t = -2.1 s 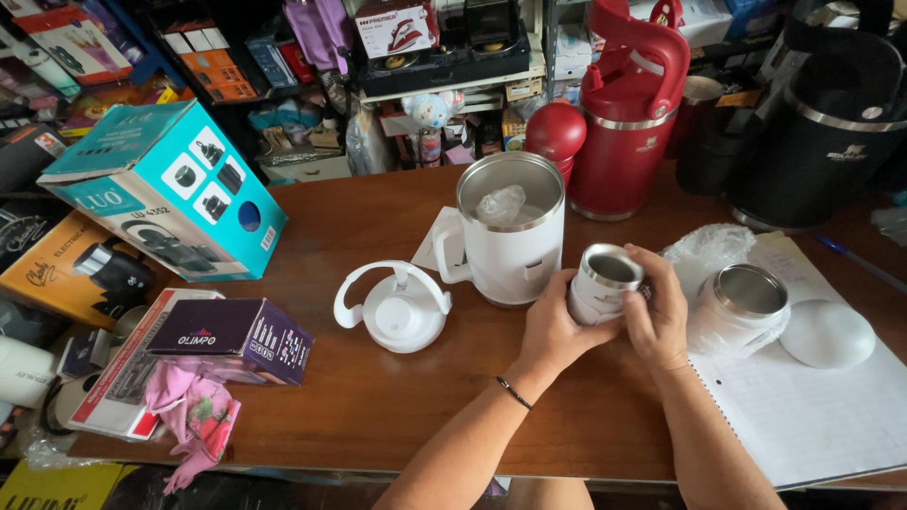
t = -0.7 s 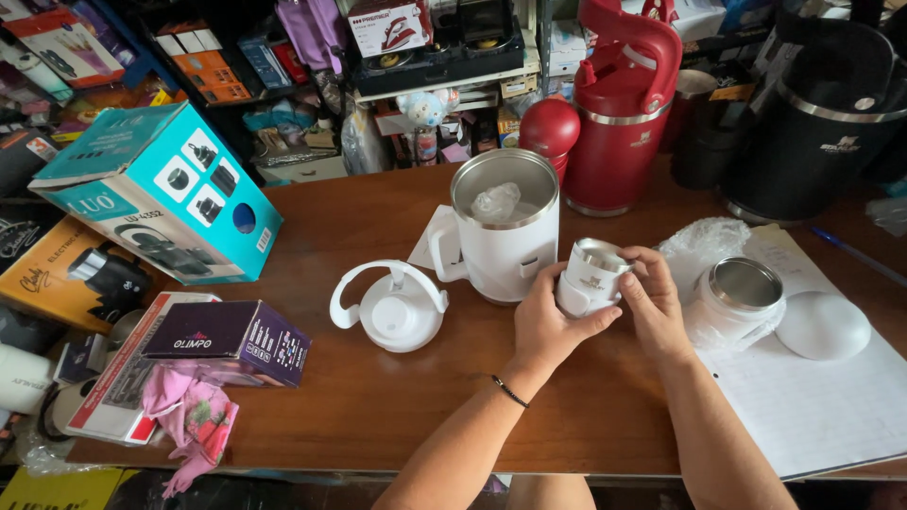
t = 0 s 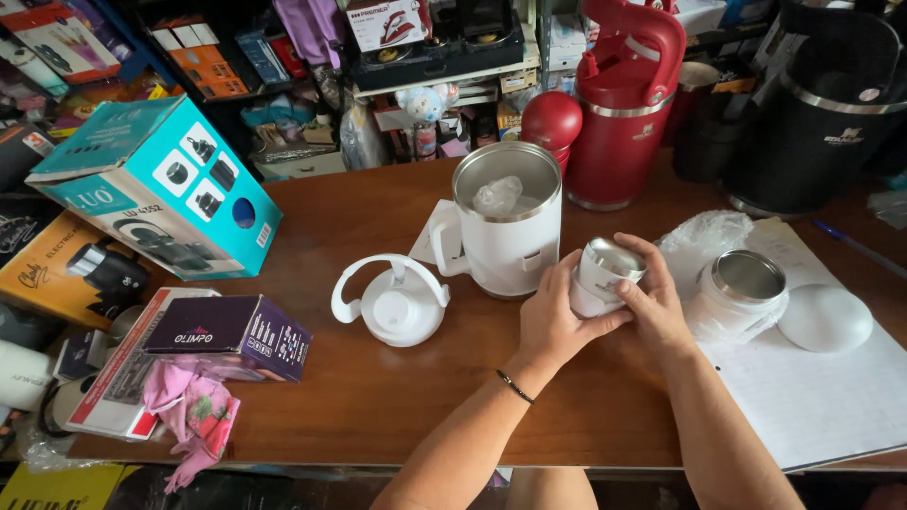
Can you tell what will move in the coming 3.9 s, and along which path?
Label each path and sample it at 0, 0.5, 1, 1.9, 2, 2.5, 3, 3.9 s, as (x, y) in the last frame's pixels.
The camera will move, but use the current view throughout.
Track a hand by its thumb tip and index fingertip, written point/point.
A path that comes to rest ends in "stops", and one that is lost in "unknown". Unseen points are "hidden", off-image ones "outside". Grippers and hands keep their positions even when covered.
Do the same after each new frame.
small white steel-rimmed cup: (605, 279) (603, 277) (602, 275) (582, 287) (580, 289) (583, 296) (590, 295) (591, 289)
left hand: (634, 318)/(581, 253) (631, 318)/(579, 252) (629, 313)/(576, 253) (583, 292)/(579, 247) (568, 285)/(589, 255) (557, 278)/(604, 275) (582, 292)/(587, 267) (597, 303)/(576, 267)
right hand: (623, 281)/(626, 234) (648, 267)/(634, 233) (665, 264)/(632, 229) (655, 267)/(615, 253) (653, 273)/(614, 254) (640, 281)/(612, 261) (632, 282)/(615, 257) (622, 288)/(604, 271)

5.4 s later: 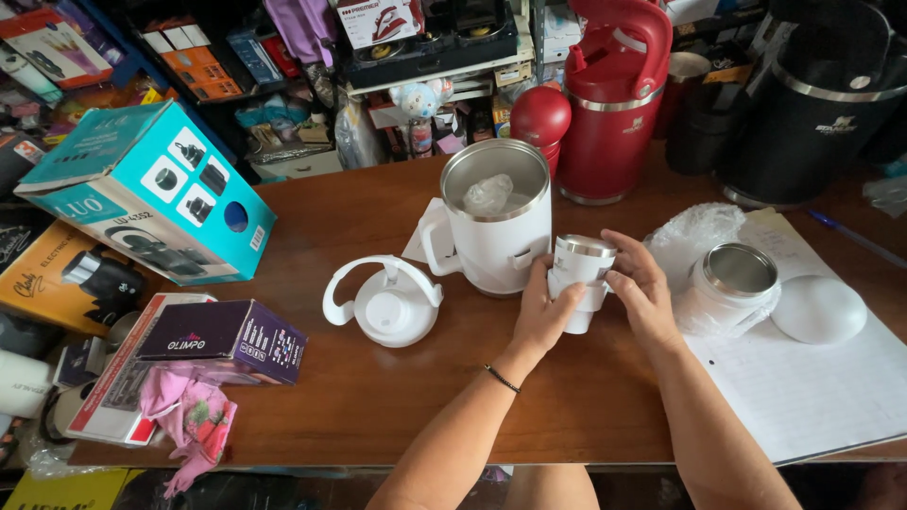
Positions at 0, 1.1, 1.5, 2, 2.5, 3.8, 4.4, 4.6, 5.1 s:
left hand: (586, 285)/(569, 259) (602, 304)/(563, 260) (602, 304)/(565, 260) (600, 303)/(563, 259) (599, 301)/(563, 254) (600, 304)/(564, 255) (597, 301)/(561, 254) (598, 299)/(561, 252) (604, 292)/(555, 250)
right hand: (608, 275)/(602, 233) (615, 286)/(611, 266) (615, 286)/(611, 265) (615, 287)/(610, 262) (615, 281)/(606, 257) (614, 285)/(610, 264) (622, 279)/(607, 250) (619, 275)/(605, 244) (616, 268)/(617, 265)

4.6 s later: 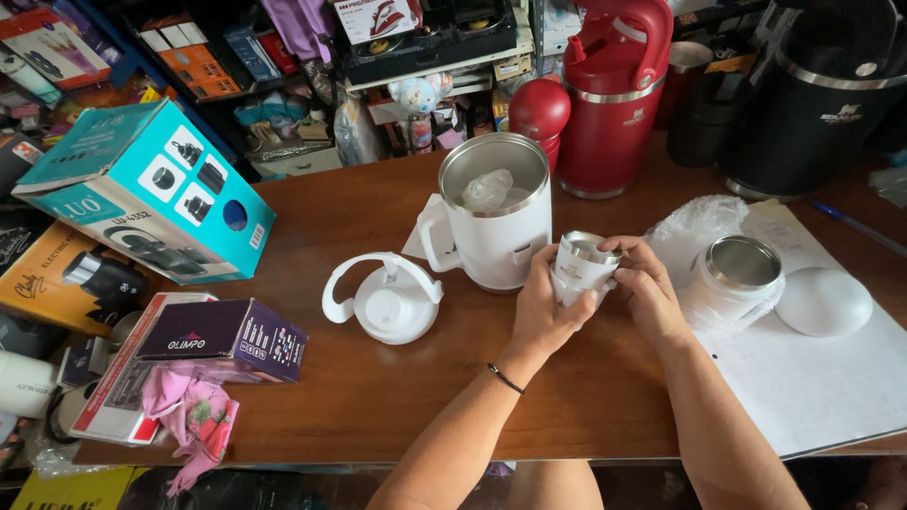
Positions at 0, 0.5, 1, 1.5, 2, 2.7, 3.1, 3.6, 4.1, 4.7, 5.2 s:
left hand: (597, 295)/(560, 248) (603, 288)/(554, 246) (611, 289)/(553, 239) (608, 292)/(551, 242) (607, 295)/(553, 243) (608, 300)/(557, 248) (607, 298)/(558, 249) (603, 291)/(563, 250) (590, 279)/(569, 248) (570, 273)/(575, 257) (570, 275)/(583, 259)
right hand: (619, 271)/(605, 240) (616, 263)/(617, 261) (614, 263)/(615, 257) (612, 259)/(616, 256) (613, 262)/(618, 261) (615, 267)/(617, 268) (613, 262)/(612, 265) (612, 266)/(612, 271) stops

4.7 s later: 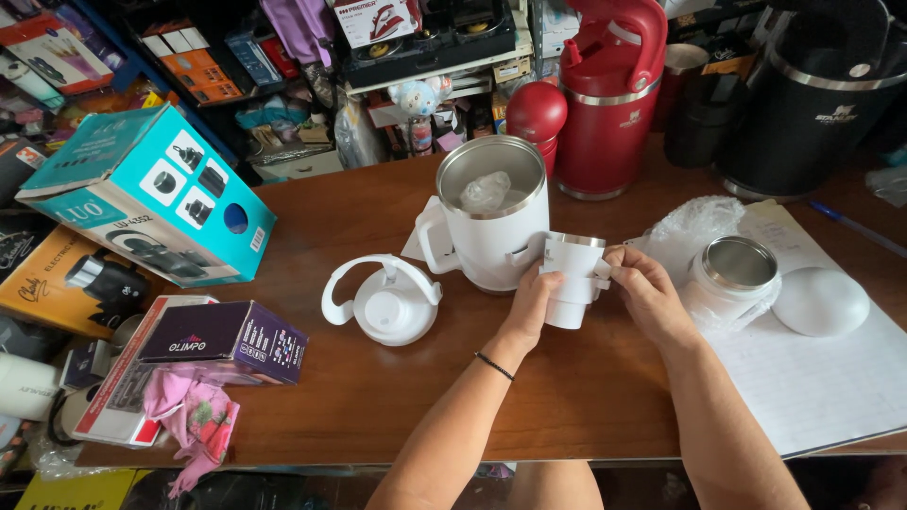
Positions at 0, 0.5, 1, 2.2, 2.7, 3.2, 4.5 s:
small logo sticker: (602, 269) (603, 268) (602, 265) (605, 265) (626, 260) hidden hidden
left hand: (569, 272)/(574, 256) (569, 273)/(582, 258) (565, 271)/(578, 254) (567, 277)/(571, 245) (556, 266)/(576, 247) (584, 283)/(566, 240) (605, 287)/(562, 248)
right hand: (607, 271)/(610, 276) (610, 271)/(611, 274) (618, 268)/(611, 267) (605, 267)/(611, 266) (624, 262)/(628, 261) (679, 248)/(618, 231) (651, 244)/(621, 233)

